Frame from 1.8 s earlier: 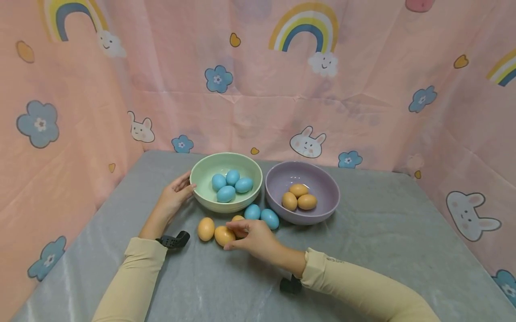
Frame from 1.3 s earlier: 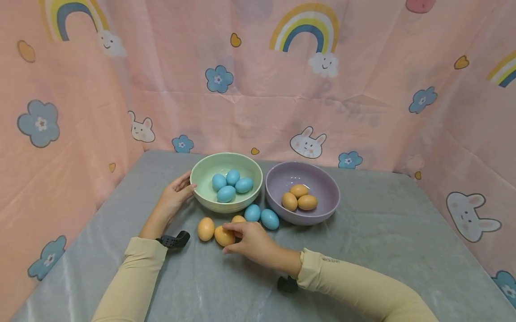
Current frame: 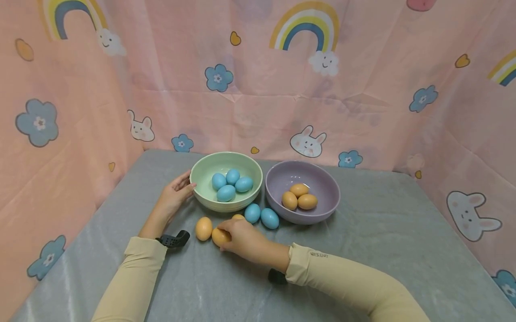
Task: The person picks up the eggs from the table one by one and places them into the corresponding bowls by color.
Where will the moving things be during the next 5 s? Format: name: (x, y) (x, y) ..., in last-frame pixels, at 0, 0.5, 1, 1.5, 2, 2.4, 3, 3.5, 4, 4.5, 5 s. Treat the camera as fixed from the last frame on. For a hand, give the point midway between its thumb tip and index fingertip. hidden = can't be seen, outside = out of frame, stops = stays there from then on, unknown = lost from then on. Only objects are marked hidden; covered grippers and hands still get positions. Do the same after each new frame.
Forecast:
orange egg: (221, 237) (227, 229) (252, 207) (272, 190) (283, 179) (284, 179) (282, 182) (282, 184) (282, 185) stops
right hand: (226, 239) (233, 227) (258, 204) (279, 189) (290, 177) (291, 177) (290, 180) (289, 181) (287, 183) stops

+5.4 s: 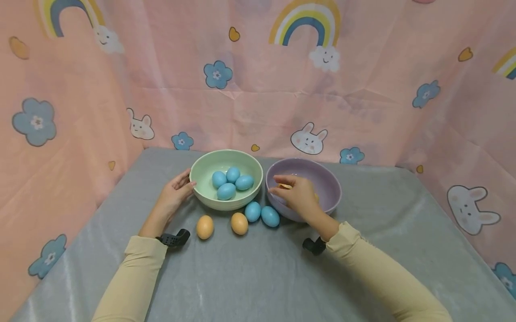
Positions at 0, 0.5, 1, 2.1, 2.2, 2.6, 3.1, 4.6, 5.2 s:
orange egg: (239, 224) (239, 224) (239, 224) (238, 223) (237, 224) (235, 223) (235, 223) (283, 188) (282, 190)
right hand: (279, 183) (257, 205) (247, 216) (241, 223) (240, 224) (239, 224) (240, 222) (290, 185) (288, 187)

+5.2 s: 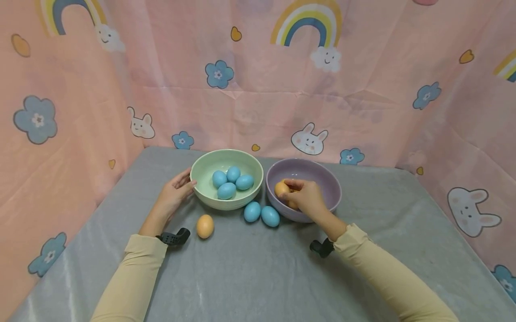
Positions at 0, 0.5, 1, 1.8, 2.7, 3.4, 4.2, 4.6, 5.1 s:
orange egg: (282, 191) (282, 193) (281, 196) hidden (290, 203) stops
orange egg: (205, 226) (205, 226) (205, 226) (205, 226) (205, 226) (205, 226) (205, 226) (206, 225) (235, 221)
right hand: (288, 188) (288, 191) (288, 192) (268, 198) (239, 219) (222, 225) (212, 223) (213, 221) (241, 217)

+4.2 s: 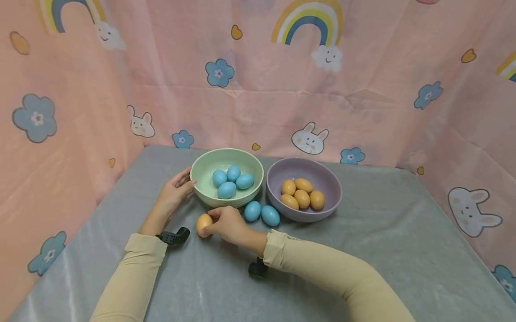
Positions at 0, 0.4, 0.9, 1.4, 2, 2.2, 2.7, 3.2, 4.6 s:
orange egg: (205, 225) (206, 224) (236, 221) (262, 201) (277, 185) (279, 186) (279, 186) (278, 187) (286, 192)
right hand: (212, 222) (213, 220) (241, 217) (271, 196) (284, 182) (287, 181) (287, 183) (285, 184) (286, 213)

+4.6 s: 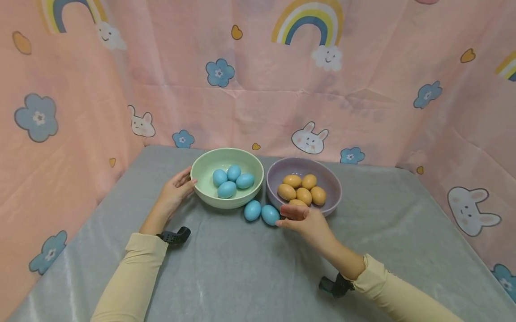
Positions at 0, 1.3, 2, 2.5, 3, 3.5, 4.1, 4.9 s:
blue egg: (270, 215) (268, 217) (264, 222) (263, 224) (260, 219) (252, 202) (231, 183) (212, 180)
right hand: (286, 212) (277, 220) (272, 222) (268, 220) (265, 214) (258, 196) (237, 178) (218, 176)

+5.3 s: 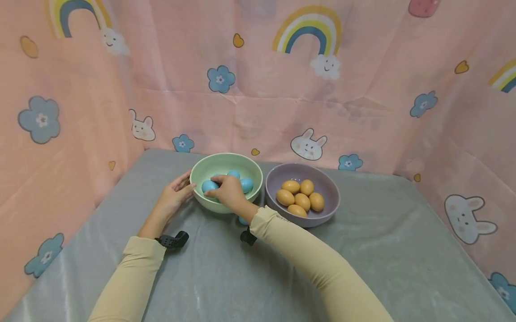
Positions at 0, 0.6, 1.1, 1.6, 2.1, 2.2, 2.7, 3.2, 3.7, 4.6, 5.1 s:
right hand: (215, 185) (215, 187) (216, 187) (236, 190) (258, 200) (259, 202) (260, 211) (259, 213) (257, 212) stops

